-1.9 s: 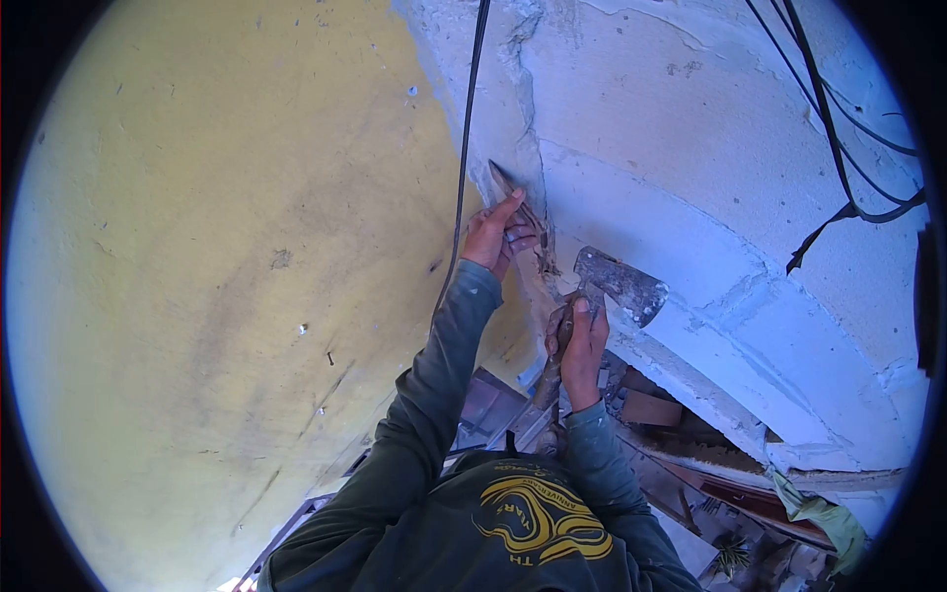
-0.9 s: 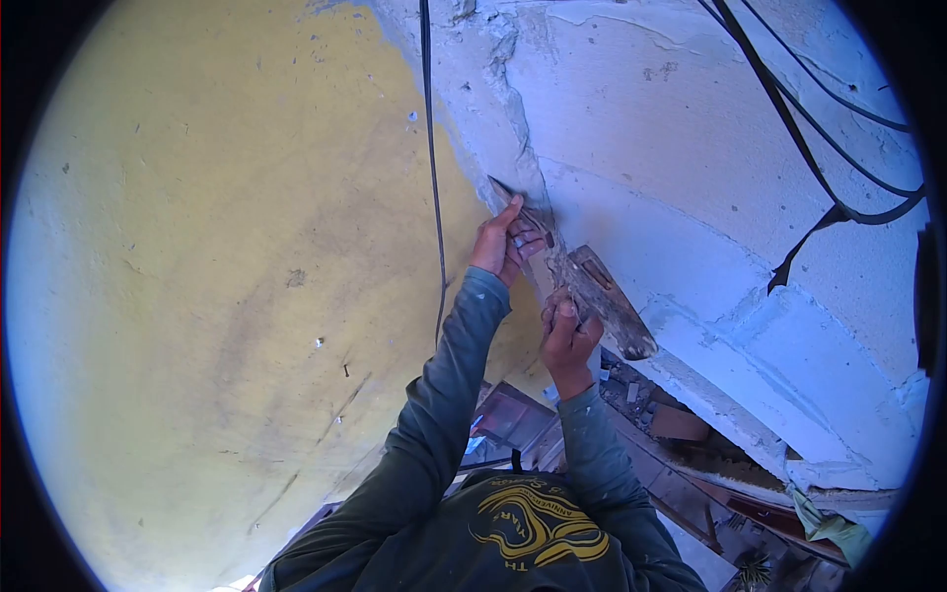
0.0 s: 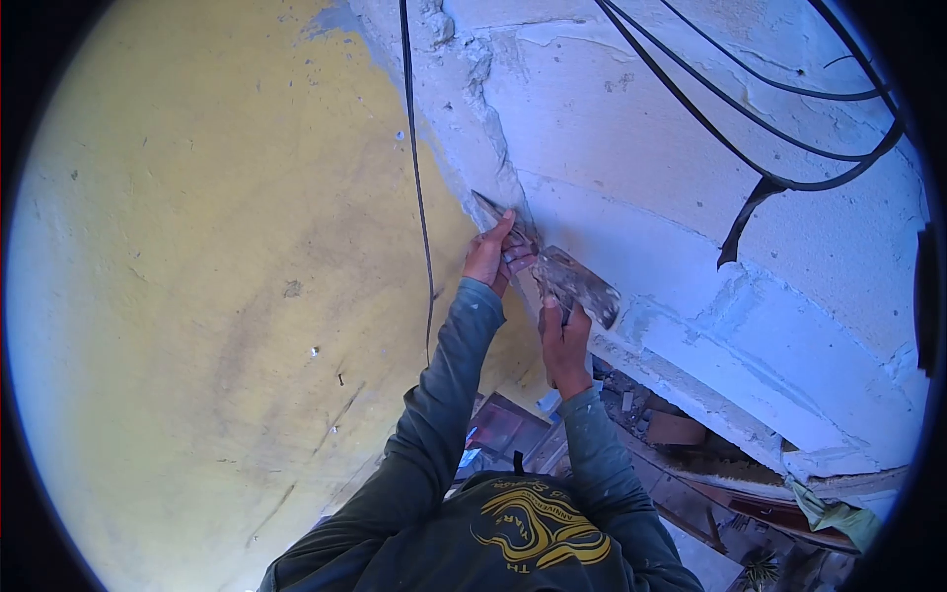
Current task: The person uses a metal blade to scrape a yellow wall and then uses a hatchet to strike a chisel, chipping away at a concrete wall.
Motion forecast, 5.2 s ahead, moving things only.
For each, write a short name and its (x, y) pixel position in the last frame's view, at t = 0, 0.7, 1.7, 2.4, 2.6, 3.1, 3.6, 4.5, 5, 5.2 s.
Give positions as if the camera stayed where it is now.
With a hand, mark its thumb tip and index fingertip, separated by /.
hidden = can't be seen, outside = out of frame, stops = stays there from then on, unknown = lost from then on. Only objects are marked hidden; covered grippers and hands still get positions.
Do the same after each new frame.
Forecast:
flat metal chisel blade: (505, 222) (504, 220) (504, 223) (495, 221) (495, 220) (497, 216) (499, 215) (493, 214) (493, 215) (508, 241)
hatchet: (570, 292) (584, 296) (562, 275) (581, 308) (540, 285) (559, 283) (557, 273) (584, 294) (559, 289) (586, 300)
left hand: (511, 212)/(514, 231) (510, 205)/(517, 224) (512, 214)/(514, 232) (494, 214)/(510, 232) (496, 214)/(511, 230) (503, 210)/(508, 226) (507, 209)/(512, 226) (498, 206)/(506, 226) (499, 213)/(505, 233) (516, 239)/(522, 259)
right hand: (543, 302)/(546, 288) (548, 300)/(545, 288) (540, 282)/(537, 281) (546, 315)/(541, 323) (528, 297)/(530, 285) (532, 280)/(530, 279) (537, 276)/(532, 277) (546, 292)/(541, 293) (539, 300)/(540, 303) (559, 306)/(555, 319)

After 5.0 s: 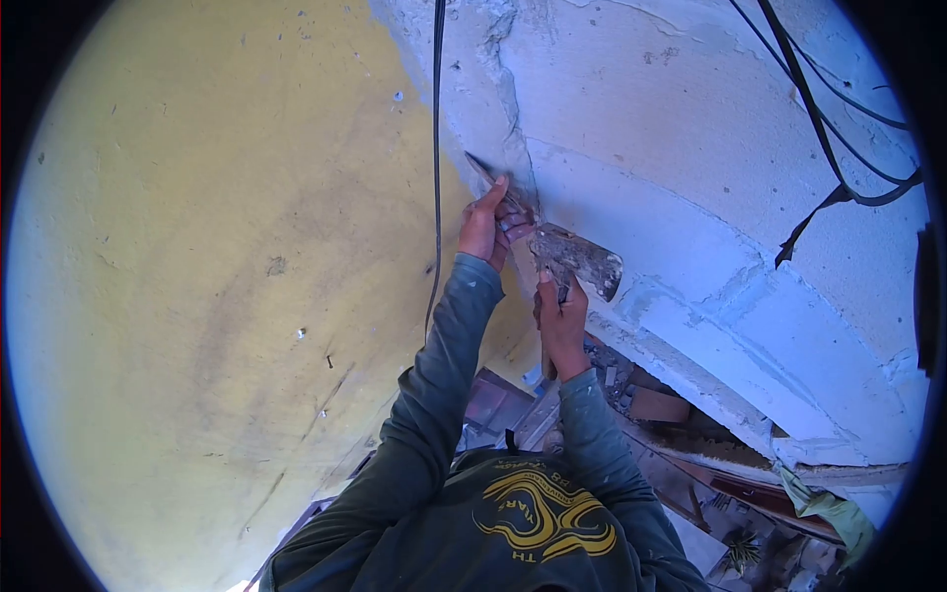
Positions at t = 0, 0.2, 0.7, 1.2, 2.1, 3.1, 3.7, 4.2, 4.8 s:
flat metal chisel blade: (499, 185) (513, 214) (508, 203) (508, 203) (508, 201) (510, 199) (522, 221) (509, 216) (509, 212)
hatchet: (567, 266) (595, 279) (604, 301) (571, 302) (558, 268) (595, 290) (604, 283) (600, 305) (564, 274)
left hand: (505, 183)/(511, 204) (523, 211)/(528, 233) (509, 199)/(524, 218) (509, 198)/(521, 215) (513, 198)/(522, 217) (514, 191)/(525, 208) (532, 226)/(536, 241) (514, 213)/(527, 230) (512, 206)/(523, 224)
right hand: (546, 277)/(545, 280) (566, 284)/(561, 297) (574, 297)/(563, 316) (535, 297)/(532, 283) (538, 278)/(539, 281) (557, 279)/(553, 275) (574, 295)/(566, 305) (574, 315)/(570, 340) (547, 282)/(550, 286)

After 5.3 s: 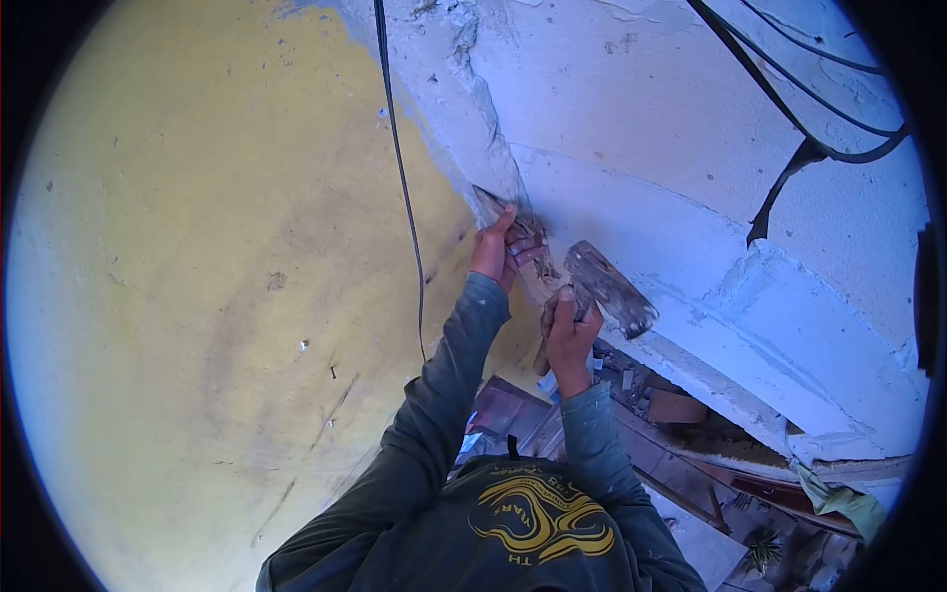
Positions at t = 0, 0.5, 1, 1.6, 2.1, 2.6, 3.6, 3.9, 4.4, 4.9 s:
flat metal chisel blade: (506, 216) (505, 215) (504, 216) (505, 226) (501, 226) (497, 224) (501, 214) (501, 215) (466, 258) (450, 247)
hatchet: (596, 292) (568, 274) (565, 268) (592, 304) (591, 325) (574, 332) (585, 304) (602, 329) (600, 331) (623, 349)
left hand: (509, 206)/(522, 220) (508, 208)/(517, 221) (509, 210)/(515, 222) (509, 224)/(520, 230) (500, 222)/(515, 228) (498, 225)/(513, 229) (500, 207)/(509, 215) (504, 205)/(504, 213) (472, 254)/(469, 257) (443, 251)/(452, 252)
right hand: (556, 281)/(548, 291) (538, 286)/(538, 285) (544, 288)/(547, 282) (564, 320)/(561, 326) (554, 316)/(550, 335) (535, 326)/(533, 334) (559, 304)/(551, 325) (576, 333)/(573, 350) (576, 337)/(573, 351) (600, 355)/(596, 370)

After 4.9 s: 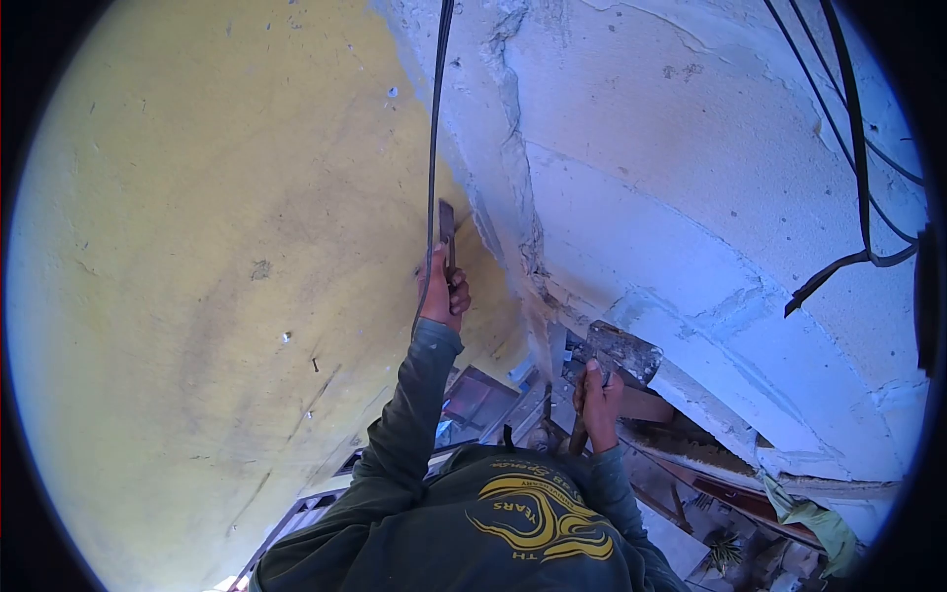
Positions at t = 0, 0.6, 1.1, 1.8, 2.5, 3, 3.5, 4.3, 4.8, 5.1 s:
flat metal chisel blade: (448, 241) (437, 237) (454, 207) (436, 214) (428, 190) (419, 158) (433, 179) (491, 437) (506, 434) (503, 434)
hatchet: (614, 358) (623, 375) (604, 389) (573, 305) (544, 178) (546, 178) (547, 179) (610, 434) (596, 432) (601, 430)
left hand: (441, 246)/(449, 246) (431, 239)/(437, 235) (447, 210)/(451, 214) (429, 214)/(439, 212) (426, 192)/(439, 191) (412, 155)/(425, 158) (428, 182)/(448, 189) (493, 438)/(496, 445) (513, 440)/(502, 438) (505, 443)/(502, 448)
right hand: (591, 362)/(585, 377) (602, 382)/(596, 401) (585, 401)/(582, 417) (549, 328)/(546, 327) (532, 205)/(549, 197) (532, 205)/(546, 200) (535, 205)/(552, 196) (605, 448)/(614, 456) (589, 437)/(593, 447) (589, 457)/(598, 457)

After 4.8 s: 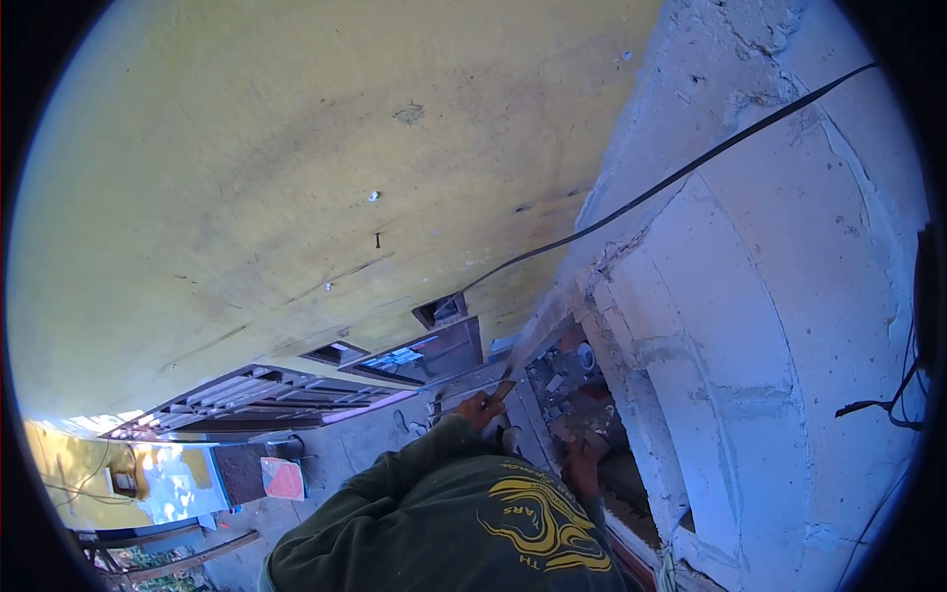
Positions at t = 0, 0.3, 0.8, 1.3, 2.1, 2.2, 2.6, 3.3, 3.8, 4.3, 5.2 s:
flat metal chisel blade: (496, 398) (491, 396) (469, 408) (518, 393) (625, 219) stops
hatchet: (580, 438) (576, 438) (576, 435) (607, 409) (652, 329) (650, 328) (667, 361) (656, 322) (648, 305) (647, 325) (660, 335)
left hand: (502, 407)/(487, 400) (491, 406)/(481, 409) (473, 427)/(470, 429) (526, 405)/(521, 408) (628, 218)/(628, 237) (629, 217)/(628, 237) (634, 216)/(632, 237) (639, 217)/(636, 237) (642, 217)/(636, 236) (634, 217)/(631, 236) (629, 206)/(628, 230)
right hand: (573, 439)/(569, 450) (555, 456)/(560, 460) (562, 449)/(557, 462) (594, 421)/(589, 424) (639, 323)/(617, 326) (635, 321)/(613, 323) (657, 347)/(633, 332) (641, 313)/(619, 315) (636, 301)/(618, 300) (630, 298)/(611, 300) (640, 327)/(617, 339)

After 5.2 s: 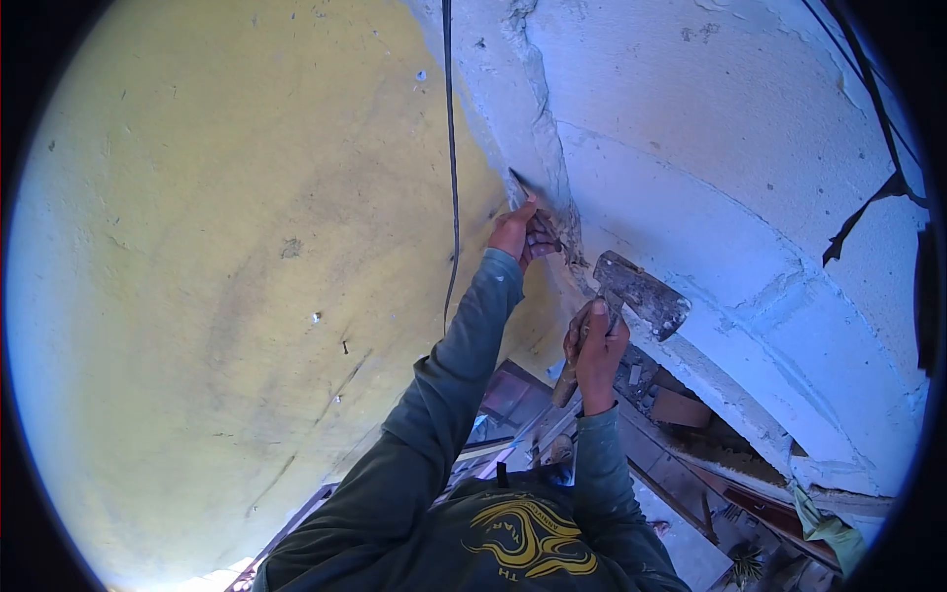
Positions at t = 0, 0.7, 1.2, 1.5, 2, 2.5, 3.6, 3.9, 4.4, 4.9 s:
flat metal chisel blade: (534, 204) (532, 199) (537, 198) (537, 196) (530, 194) (551, 220) (546, 214) stops
hatchet: (626, 297) (583, 280) (599, 275) (595, 265) (624, 292) (614, 301) (624, 315) (626, 310) (624, 290) (607, 278)
left hand: (531, 195)/(547, 216) (533, 192)/(551, 213) (537, 188)/(550, 209) (539, 187)/(551, 210) (533, 186)/(541, 206) (551, 214)/(562, 233) (546, 205)/(560, 224) (547, 204)/(560, 222) stops
right hand: (597, 303)/(583, 326) (556, 279)/(550, 284) (569, 269)/(562, 276) (571, 259)/(564, 275) (596, 293)/(584, 314) (586, 300)/(575, 317) (588, 296)/(566, 307) (599, 291)/(579, 305) (595, 283)/(582, 301) (592, 270)/(578, 290)

